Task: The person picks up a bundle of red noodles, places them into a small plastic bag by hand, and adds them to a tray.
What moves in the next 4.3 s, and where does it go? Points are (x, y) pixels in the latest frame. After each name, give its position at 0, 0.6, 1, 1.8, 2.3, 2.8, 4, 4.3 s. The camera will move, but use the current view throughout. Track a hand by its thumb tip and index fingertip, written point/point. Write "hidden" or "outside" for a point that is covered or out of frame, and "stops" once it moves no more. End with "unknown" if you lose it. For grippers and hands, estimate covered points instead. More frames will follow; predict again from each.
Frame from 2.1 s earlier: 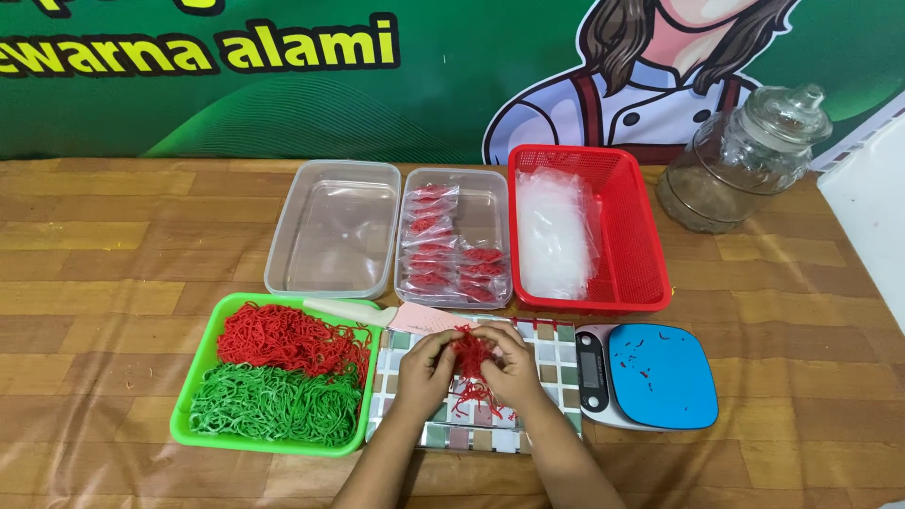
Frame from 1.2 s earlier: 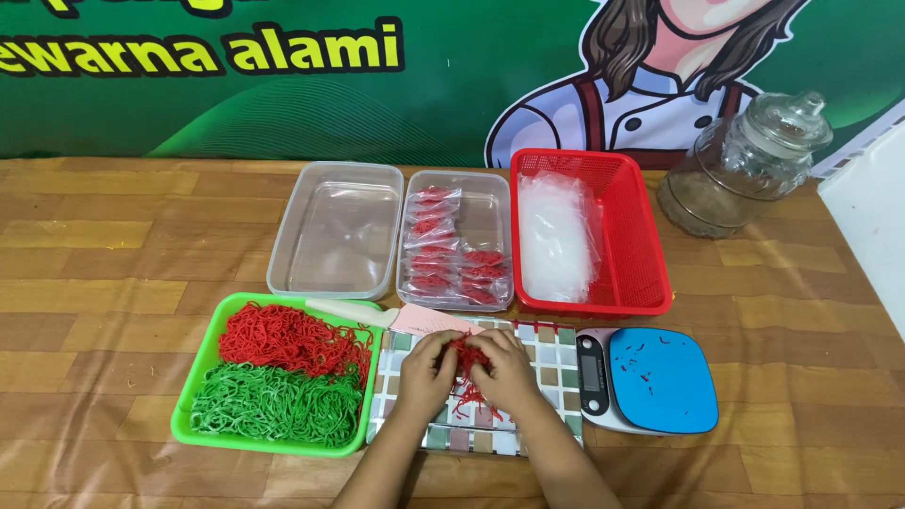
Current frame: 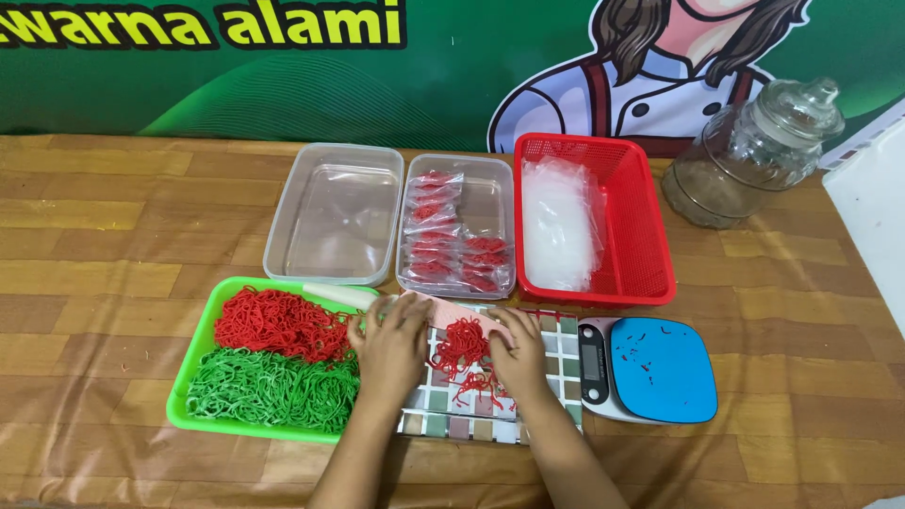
bundle of red noodles: (464, 345) (458, 354) (457, 350) (495, 326) (654, 333) (670, 359) (649, 366) (649, 366)
right hand: (494, 332)/(488, 313) (481, 344)/(467, 335) (445, 375)/(471, 319) (501, 322)/(497, 306) (660, 326)/(662, 314) (683, 355)/(689, 342) (696, 349)/(691, 339) (639, 355)/(642, 340)

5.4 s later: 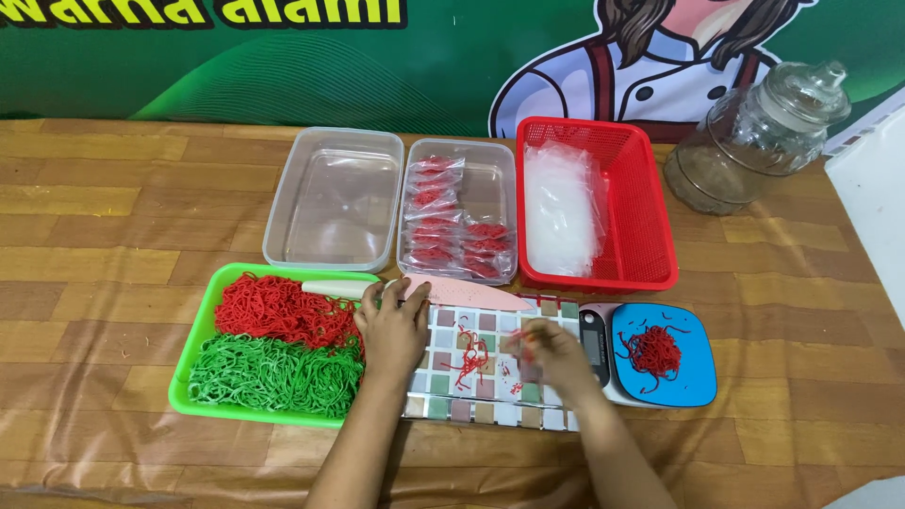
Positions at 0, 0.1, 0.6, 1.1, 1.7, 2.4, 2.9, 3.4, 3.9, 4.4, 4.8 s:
small clear plastic bag: hidden hidden hidden hidden hidden hidden hidden hidden hidden (593, 214) (597, 235)
right hand: (518, 349)/(512, 334) (560, 336)/(557, 317) (684, 337)/(688, 332) (515, 390)/(522, 342) (491, 366)/(473, 349) (674, 341)/(673, 336) (678, 344)/(675, 331) (635, 296)/(634, 297) (551, 259)/(566, 249) (587, 238)/(588, 227) (609, 239)/(615, 216)

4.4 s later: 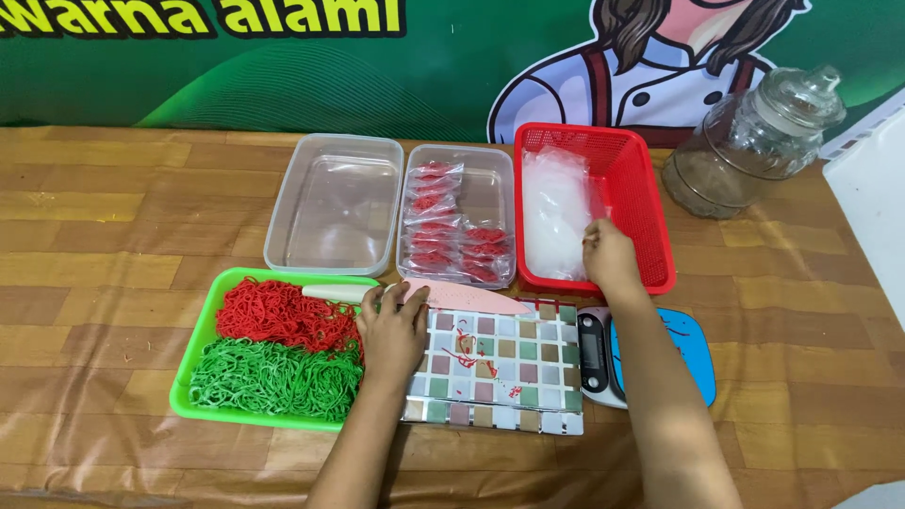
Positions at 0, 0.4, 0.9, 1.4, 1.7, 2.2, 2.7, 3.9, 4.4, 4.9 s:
small clear plastic bag: (591, 219) (595, 239) (461, 292) (467, 321) (474, 321) (463, 296) (455, 289) (460, 304) (466, 320) (465, 318)
left hand: (424, 310)/(426, 295) (424, 310)/(426, 293) (412, 319)/(418, 286) (426, 327)/(411, 277) (437, 315)/(425, 271) (420, 303)/(423, 300) (443, 316)/(445, 314) (454, 321)/(463, 317) (465, 335)/(462, 321) (449, 311)/(450, 305)
right hand: (586, 243)/(586, 232) (607, 243)/(613, 221) (500, 306)/(499, 321) (528, 289)/(511, 305) (536, 291)/(523, 293) (539, 284)/(536, 272) (457, 334)/(466, 303) (486, 314)/(473, 295) (483, 315)/(476, 306) (466, 332)/(469, 333)

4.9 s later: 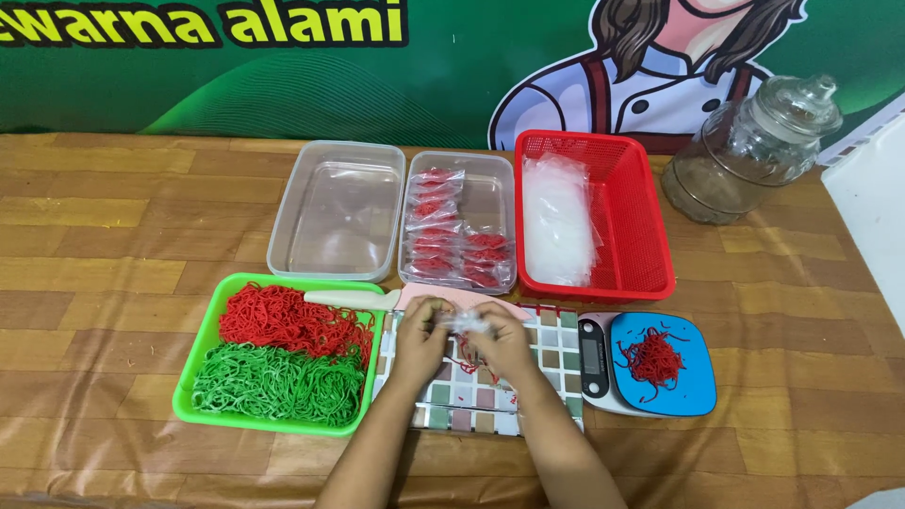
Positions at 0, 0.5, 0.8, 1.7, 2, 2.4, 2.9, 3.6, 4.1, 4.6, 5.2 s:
bundle of red noodles: (655, 359) (655, 359) (655, 359) (655, 359) (655, 359) (655, 359) (655, 359) (654, 348) (669, 348) (686, 347) (513, 305)
left hand: (449, 316)/(451, 310) (477, 337)/(471, 324) (440, 306)/(447, 306) (453, 324)/(469, 308) (454, 324)/(456, 299) (456, 322)/(455, 319) (452, 320)/(452, 320) (452, 320)/(452, 318) (452, 317)/(452, 311) stops
right hand: (466, 337)/(470, 338) (489, 317)/(496, 297) (467, 335)/(459, 336) (484, 316)/(471, 301) (473, 332)/(469, 293) (480, 326)/(472, 297) (510, 320)/(507, 308) (633, 340)/(666, 328) (623, 345)/(635, 346) (700, 323)/(694, 341) (521, 280)/(515, 288)

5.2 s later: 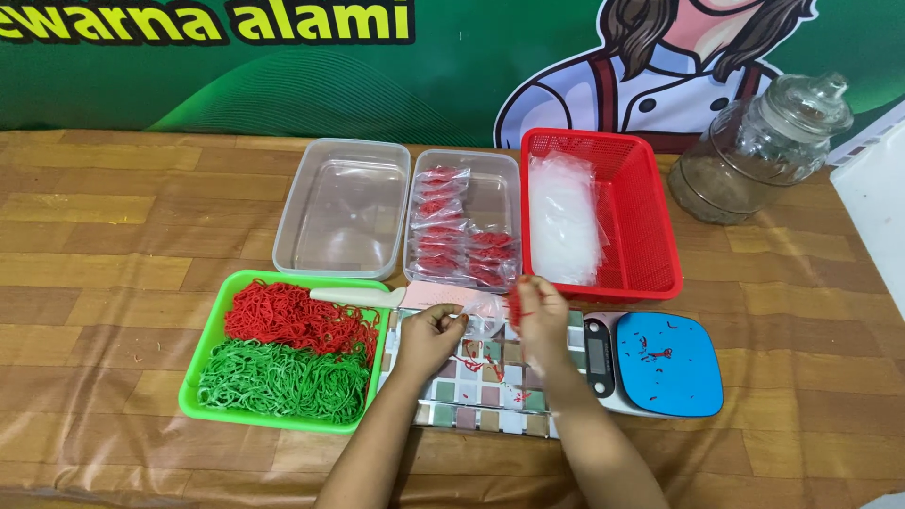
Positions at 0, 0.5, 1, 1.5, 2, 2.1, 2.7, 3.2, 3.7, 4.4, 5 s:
bundle of red noodles: (516, 304) (467, 312) (474, 319) (478, 316) (484, 318) (479, 318) (481, 314) (480, 317) (480, 331) (487, 320) (503, 325)
left hand: (461, 319)/(461, 311) (456, 319)/(459, 314) (451, 319)/(458, 311) (450, 317)/(456, 310) (458, 323)/(464, 312) (451, 318)/(457, 308) (467, 320)/(469, 301) (472, 330)/(473, 330) (472, 332)/(471, 319) (469, 298)/(473, 301) (489, 321)/(486, 311)
right hand: (524, 279)/(519, 287) (471, 313)/(470, 302) (473, 329)/(469, 308) (472, 329)/(479, 292) (474, 323)/(488, 297) (488, 328)/(488, 296) (499, 306)/(498, 292) (498, 308)/(490, 305) (492, 325)/(492, 320) (487, 320)/(511, 274) (517, 301)/(515, 307)

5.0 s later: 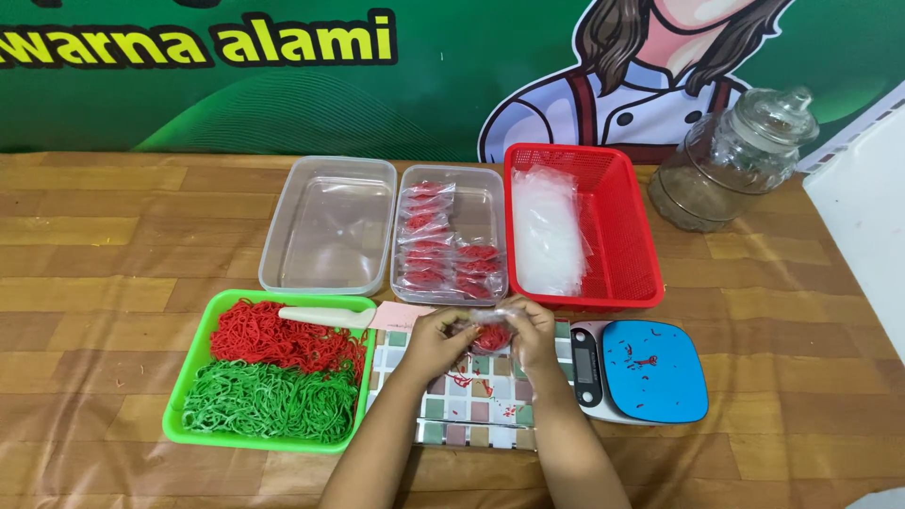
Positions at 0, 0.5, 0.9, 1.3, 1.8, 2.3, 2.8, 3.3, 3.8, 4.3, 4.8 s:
bundle of red noodles: (492, 336) (492, 316) (492, 327) (491, 334) (493, 332) (506, 311) (506, 320) (507, 320) (522, 310) (497, 305) (462, 341)
small clear plastic bag: (489, 328) (488, 304) (479, 324) (478, 327) (477, 326) (473, 308) (468, 325) (454, 321) (464, 293) (461, 268) (468, 292)
left hand: (479, 332)/(476, 323) (469, 318)/(461, 299) (457, 308)/(454, 301) (446, 299)/(448, 295) (472, 326)/(463, 315) (445, 303)/(445, 306) (443, 325)/(439, 283) (397, 285)/(401, 287) (430, 296)/(430, 310) (447, 300)/(458, 295) (446, 300)/(458, 306)
right hand: (506, 312)/(504, 318) (477, 318)/(486, 303) (477, 329)/(484, 316) (473, 342)/(478, 328) (476, 348)/(484, 312) (495, 312)/(505, 294) (489, 319)/(493, 304) (488, 320)/(494, 305) (505, 303)/(515, 293) (507, 301)/(508, 279) (470, 344)/(473, 307)

